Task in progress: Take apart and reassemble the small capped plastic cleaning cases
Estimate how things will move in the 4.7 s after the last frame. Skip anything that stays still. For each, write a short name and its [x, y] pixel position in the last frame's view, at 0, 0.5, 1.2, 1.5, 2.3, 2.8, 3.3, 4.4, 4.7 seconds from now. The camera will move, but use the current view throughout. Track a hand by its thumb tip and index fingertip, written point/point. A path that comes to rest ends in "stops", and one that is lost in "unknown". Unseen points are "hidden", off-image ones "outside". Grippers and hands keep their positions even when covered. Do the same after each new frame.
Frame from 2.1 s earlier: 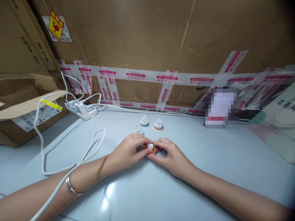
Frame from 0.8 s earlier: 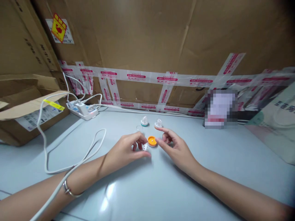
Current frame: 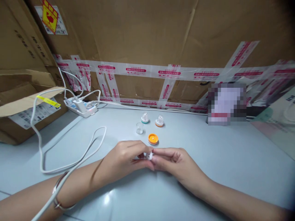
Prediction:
white perforated plastic plate: [149, 156] [150, 157] [153, 160] [152, 158] [149, 147] [147, 144] [151, 148] [151, 149] [145, 142]
white openwork plastic frame: hidden hidden hidden hidden hidden hidden [153, 150] [155, 153] [159, 141]
left hand: [153, 168]/[151, 157] [152, 165]/[153, 158] [152, 162]/[151, 164] [152, 162]/[151, 161] [152, 153]/[152, 148] [148, 148]/[153, 145] [150, 149]/[155, 147] [145, 156]/[152, 156] [141, 143]/[144, 145]
right hand: [152, 159]/[144, 148] [152, 156]/[145, 148] [151, 157]/[146, 153] [151, 159]/[147, 153] [152, 161]/[151, 155] [155, 157]/[149, 156] [157, 150]/[156, 149] [158, 150]/[157, 154] [159, 139]/[160, 142]

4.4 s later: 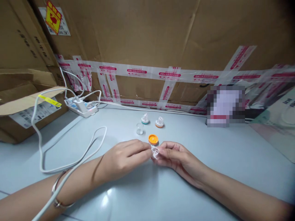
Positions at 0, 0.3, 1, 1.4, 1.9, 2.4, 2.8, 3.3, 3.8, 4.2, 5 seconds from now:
orange round plastic cap: [153, 139] [153, 139] [153, 139] [154, 139] [161, 134] [151, 162] [151, 158] [133, 138] stops
white round plastic base: [153, 144] [153, 144] [153, 144] [154, 144] [160, 138] [157, 146] [154, 152] [151, 159] [152, 159] [152, 160] [151, 161]
white perforated plastic plate: [153, 149] [145, 142] [146, 146] [145, 147] [145, 147] [145, 147] [145, 147] [145, 147] [145, 147] hidden hidden
white openwork plastic frame: [154, 156] [154, 156] [154, 156] [156, 152] [154, 146] stops
white openwork plastic frame: [156, 153] [160, 141] [162, 153] [165, 164] stops
left hand: [146, 156]/[153, 156] [142, 143]/[145, 145] [145, 150]/[146, 153] [155, 173]/[160, 165] [148, 152]/[154, 147] [150, 172]/[157, 160] [151, 166]/[159, 155] [135, 143]/[138, 136] [147, 156]/[150, 150] [153, 166]/[154, 156] [153, 166]/[153, 158]
right hand: [158, 150]/[158, 154] [159, 139]/[160, 142] [162, 147]/[159, 151] [153, 145]/[151, 135] [158, 142]/[155, 133] [153, 175]/[149, 159] [153, 167]/[151, 155] [155, 165]/[150, 154] [155, 162]/[152, 154] [154, 162]/[151, 160] [158, 160]/[156, 165]

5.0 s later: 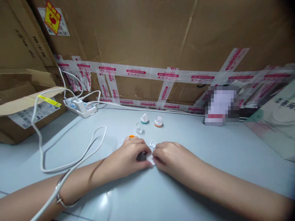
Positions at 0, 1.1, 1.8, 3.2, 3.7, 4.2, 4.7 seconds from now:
tiny white plastic plug: hidden [155, 148] [164, 147] hidden hidden hidden hidden
left hand: [152, 164]/[152, 156] [151, 164]/[150, 156] [149, 162]/[153, 154] [148, 153]/[149, 154] [146, 151]/[145, 152] [142, 156]/[143, 158] [151, 156]/[152, 155]
right hand: [157, 157]/[156, 163] [160, 148]/[156, 152] [166, 148]/[164, 149] [150, 161]/[148, 152] [151, 160]/[148, 152] [153, 160]/[149, 150] [151, 162]/[148, 152]

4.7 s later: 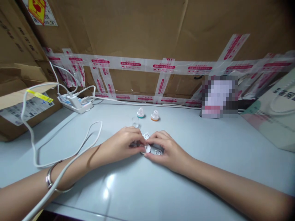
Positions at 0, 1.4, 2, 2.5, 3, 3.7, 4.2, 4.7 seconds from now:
white round plastic base: [146, 149] [145, 149] [145, 149] [145, 145] [166, 138] [170, 155] [169, 148] [146, 146]
left hand: [145, 148]/[146, 147] [146, 148]/[147, 150] [129, 143]/[130, 147] [138, 153]/[140, 142] [126, 158]/[128, 143] [125, 145]/[127, 149] [129, 139]/[131, 146] [144, 189]/[146, 188]
right hand: [146, 155]/[143, 145] [145, 156]/[142, 146] [147, 154]/[144, 146] [147, 151]/[143, 142] [168, 143]/[164, 136] [172, 159]/[171, 152] [169, 152]/[168, 145] [148, 152]/[145, 142]

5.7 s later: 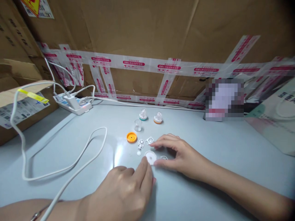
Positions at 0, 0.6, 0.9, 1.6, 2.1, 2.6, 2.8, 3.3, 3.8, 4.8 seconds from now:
left hand: [147, 179]/[149, 170] [148, 157]/[153, 160] [148, 156]/[152, 161] [130, 155]/[131, 157] [144, 153]/[145, 155] [149, 159]/[150, 161] [151, 155]/[152, 157] [149, 159]/[150, 158] [141, 159]/[147, 160] [138, 166]/[153, 159]
right hand: [154, 164]/[150, 148] [153, 165]/[148, 150] [152, 165]/[149, 154] [153, 166]/[148, 152] [151, 164]/[148, 154] [151, 164]/[148, 154] [151, 164]/[148, 154] [151, 165]/[148, 155] [153, 165]/[149, 147] [163, 164]/[150, 157]

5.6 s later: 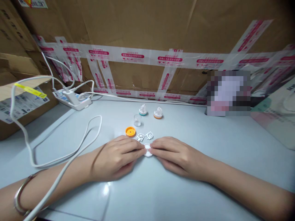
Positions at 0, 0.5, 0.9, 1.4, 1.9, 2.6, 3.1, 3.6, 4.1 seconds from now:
tiny white plastic plug: hidden hidden hidden [163, 141] [158, 144] [149, 148] hidden hidden hidden
left hand: [135, 158]/[149, 154] [135, 159]/[149, 152] [134, 155]/[148, 151] [129, 145]/[137, 144] [141, 184]/[152, 156] [140, 187]/[151, 157] [139, 185]/[152, 156] [139, 182]/[151, 157] [137, 160]/[144, 148]
right hand: [161, 158]/[148, 152] [162, 160]/[148, 153] [168, 141]/[158, 138] [166, 141]/[162, 143] [167, 140]/[162, 140] [155, 150]/[149, 152] [155, 153]/[150, 154] [154, 154]/[150, 152] [155, 156]/[149, 154]

